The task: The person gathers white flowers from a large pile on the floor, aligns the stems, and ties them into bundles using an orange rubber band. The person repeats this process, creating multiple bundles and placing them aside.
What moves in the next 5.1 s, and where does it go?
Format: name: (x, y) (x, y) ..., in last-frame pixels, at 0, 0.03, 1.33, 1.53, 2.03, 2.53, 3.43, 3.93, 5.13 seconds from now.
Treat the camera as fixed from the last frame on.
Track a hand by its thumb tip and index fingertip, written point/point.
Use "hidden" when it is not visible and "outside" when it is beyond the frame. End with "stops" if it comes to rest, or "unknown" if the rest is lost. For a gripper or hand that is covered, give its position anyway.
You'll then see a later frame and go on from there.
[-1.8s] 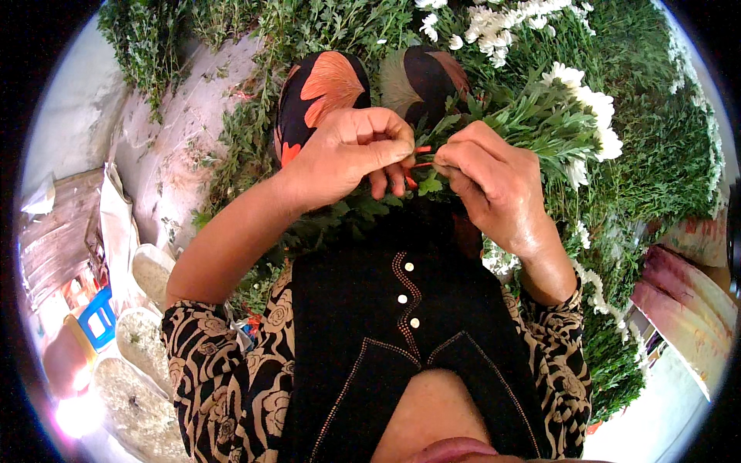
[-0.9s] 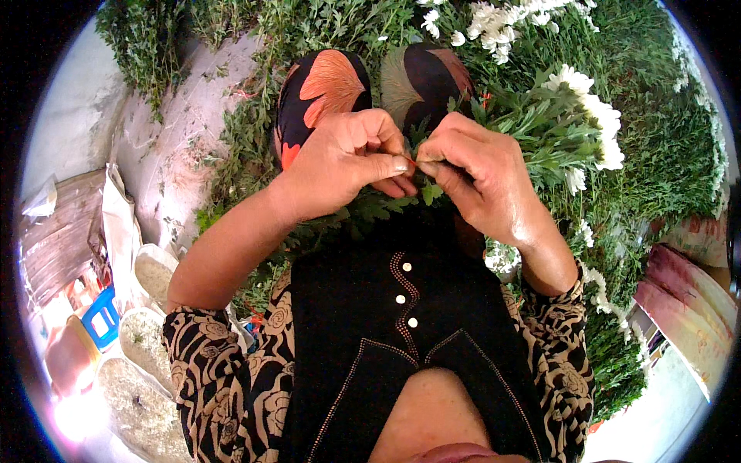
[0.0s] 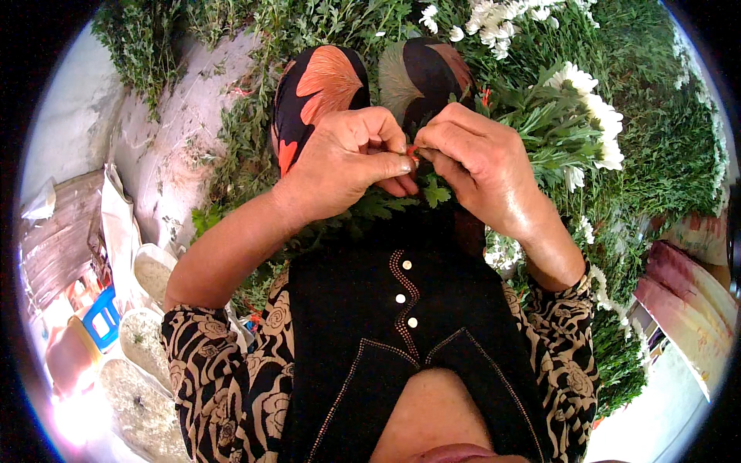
bundle of white chrysanthemums: (528, 134) (528, 134) (539, 137) (530, 140) (497, 138) (612, 281) (557, 256) (569, 273) (565, 311)
orange tie band: (412, 154) (412, 154) (401, 161) (396, 164) hidden hidden hidden hidden hidden
left hand: (410, 160)/(403, 156) (410, 161)/(403, 157) (386, 159)/(400, 154) (374, 151)/(387, 146) (372, 201)/(382, 158) (587, 229)/(633, 208) (290, 40)/(293, 22) (326, 46)/(321, 26) (344, 45)/(346, 41)
right hand: (437, 158)/(428, 143) (436, 159)/(426, 145) (417, 158)/(408, 146) (412, 155)/(409, 145) (422, 214)/(440, 193) (647, 262)/(654, 249) (522, 267)/(553, 279) (534, 287)/(565, 296) (554, 270)/(562, 267)

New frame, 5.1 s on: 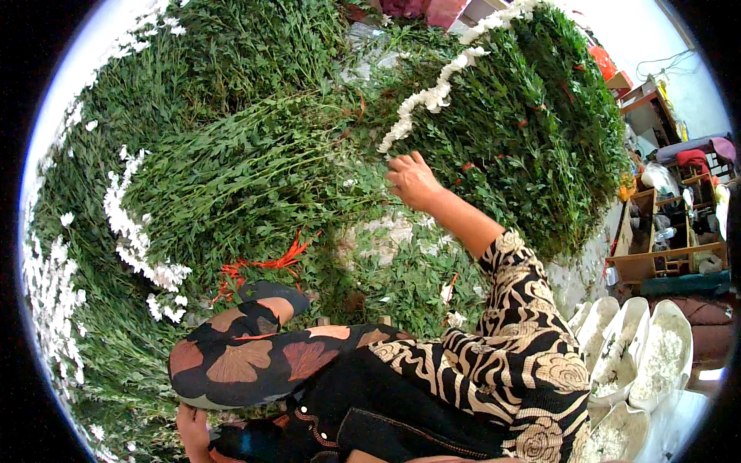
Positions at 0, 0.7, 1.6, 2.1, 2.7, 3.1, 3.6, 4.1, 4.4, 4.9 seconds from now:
bundle of white chrysanthemums: (446, 171) (447, 193) hidden hidden hidden hidden hidden hidden hidden hidden
bundle of white chrysanthemums: hidden hidden (188, 219) (203, 255) (197, 295) (191, 320) (187, 322) (193, 309) (192, 320) (203, 315)
left hand: (198, 408)/(196, 403) (207, 392)/(199, 381) (225, 288)/(226, 279) (215, 285)/(221, 272) (214, 303)/(213, 296) (191, 318)/(191, 302) (185, 314)/(183, 303) (186, 310)/(191, 303) (186, 320)/(193, 306) (193, 311)/(197, 297)
right hand: (394, 189)/(390, 177) (395, 196)/(384, 182) (233, 220)/(214, 201) (250, 276)/(245, 257) (234, 292)/(227, 285) (213, 282)/(212, 277) (215, 283)/(211, 278) (215, 282)/(207, 268) (211, 291)/(199, 280) (217, 252)/(205, 240)

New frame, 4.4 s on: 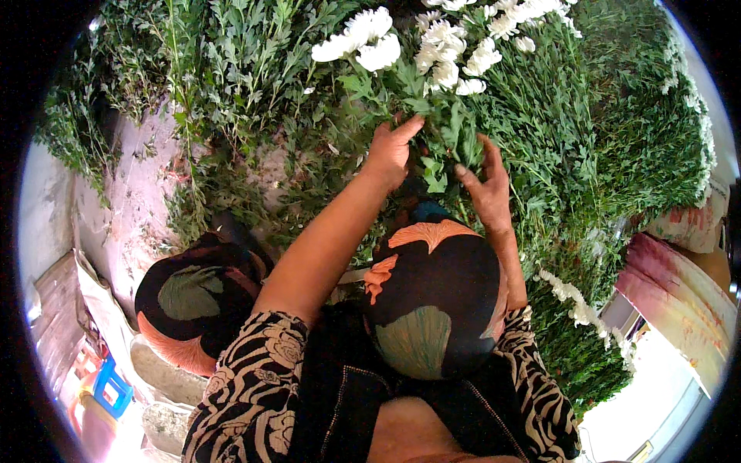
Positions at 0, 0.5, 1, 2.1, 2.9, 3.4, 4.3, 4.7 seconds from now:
bundle of white chrysanthemums: (411, 116) (409, 123) (414, 123) (412, 124) (390, 126) (406, 115) (413, 116) (401, 121)
left hand: (425, 118)/(424, 111) (418, 111)/(431, 113) (433, 124)/(448, 125) (422, 111)/(443, 110) (389, 113)/(409, 106) (410, 114)/(429, 113) (431, 145)/(445, 129) (409, 122)/(430, 116)
right hand: (466, 160)/(475, 137) (503, 162)/(513, 144) (529, 138)/(535, 125) (472, 156)/(486, 131) (500, 139)/(501, 129) (576, 113)/(583, 106) (457, 175)/(459, 157) (536, 139)/(547, 125)

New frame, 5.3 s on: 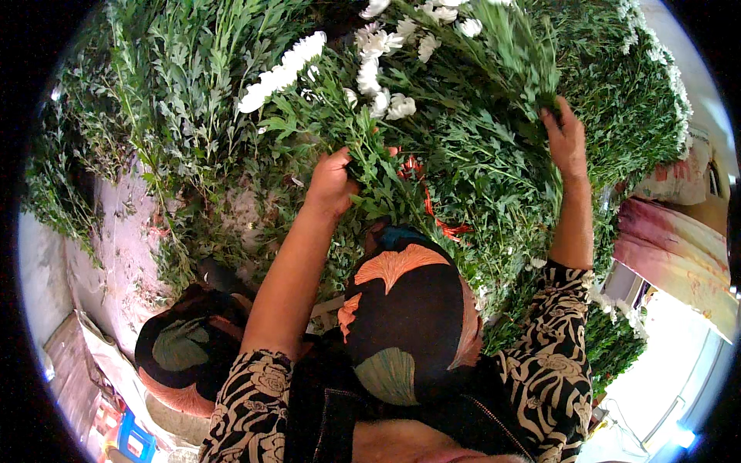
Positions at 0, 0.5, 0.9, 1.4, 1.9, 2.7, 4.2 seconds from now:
left hand: (357, 142)/(381, 140) (355, 143)/(379, 138) (359, 146)/(384, 138) (357, 146)/(380, 133) (327, 124)/(372, 121) (348, 143)/(366, 144) (362, 147)/(379, 144)
right hand: (545, 110)/(549, 101) (482, 136)/(493, 124) (489, 141)/(496, 131) (446, 166)/(466, 152) (465, 193)/(469, 173) (421, 180)/(419, 176) (397, 189)/(386, 170)

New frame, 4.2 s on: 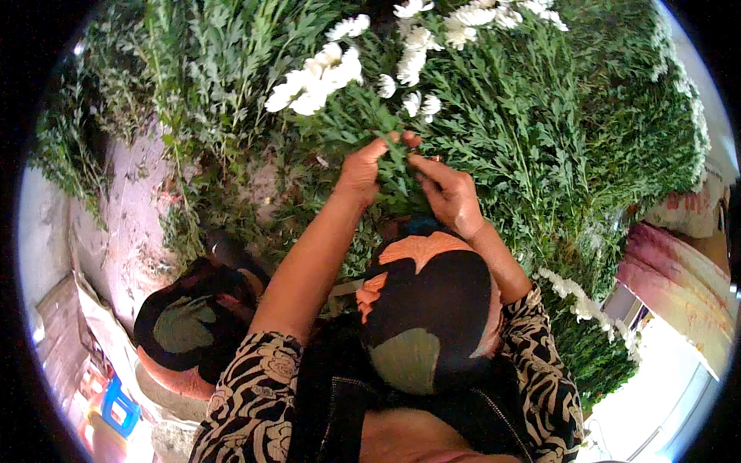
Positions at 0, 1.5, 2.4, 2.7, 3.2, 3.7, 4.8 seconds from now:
bundle of white chrysanthemums: (376, 137) (369, 124) (375, 129) (391, 119) (370, 122) hidden (389, 287)
left hand: (391, 135)/(408, 134) (394, 125)/(394, 120) (387, 132)/(404, 133) (411, 135)/(423, 131) (393, 125)/(405, 132) unknown
right hand: (423, 180)/(415, 160) (422, 177)/(406, 143) (488, 121)/(493, 103) (439, 132)/(439, 107) (448, 153)/(442, 133) (470, 209)/(465, 190) (474, 305)/(459, 295)

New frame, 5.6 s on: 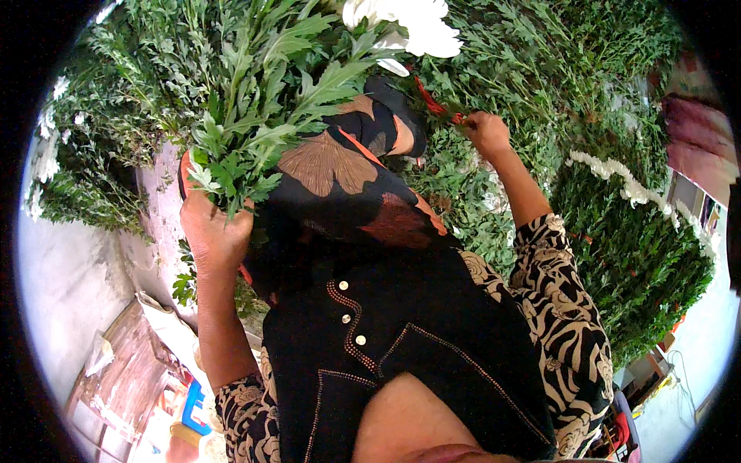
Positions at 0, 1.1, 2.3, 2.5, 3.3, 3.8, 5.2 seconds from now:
bundle of white chrysanthemums: (266, 122) (259, 120) (163, 163) (210, 142) (240, 156) (303, 139) (272, 231)
orange tie band: (454, 117) (443, 135) (523, 42) (321, 114) (313, 184) (226, 198) (217, 187)
left hand: (239, 203)/(233, 184) (233, 204)/(221, 172) (212, 214)/(201, 184) (230, 269)/(241, 199) (247, 250)/(278, 212) (292, 207)/(279, 172) (255, 200)/(253, 194)
right hand: (465, 130)/(466, 122) (445, 145)/(447, 136) (518, 53)/(514, 44) (339, 155)/(332, 150) (274, 171)/(268, 173) (219, 248)/(214, 245) (233, 205)/(217, 207)

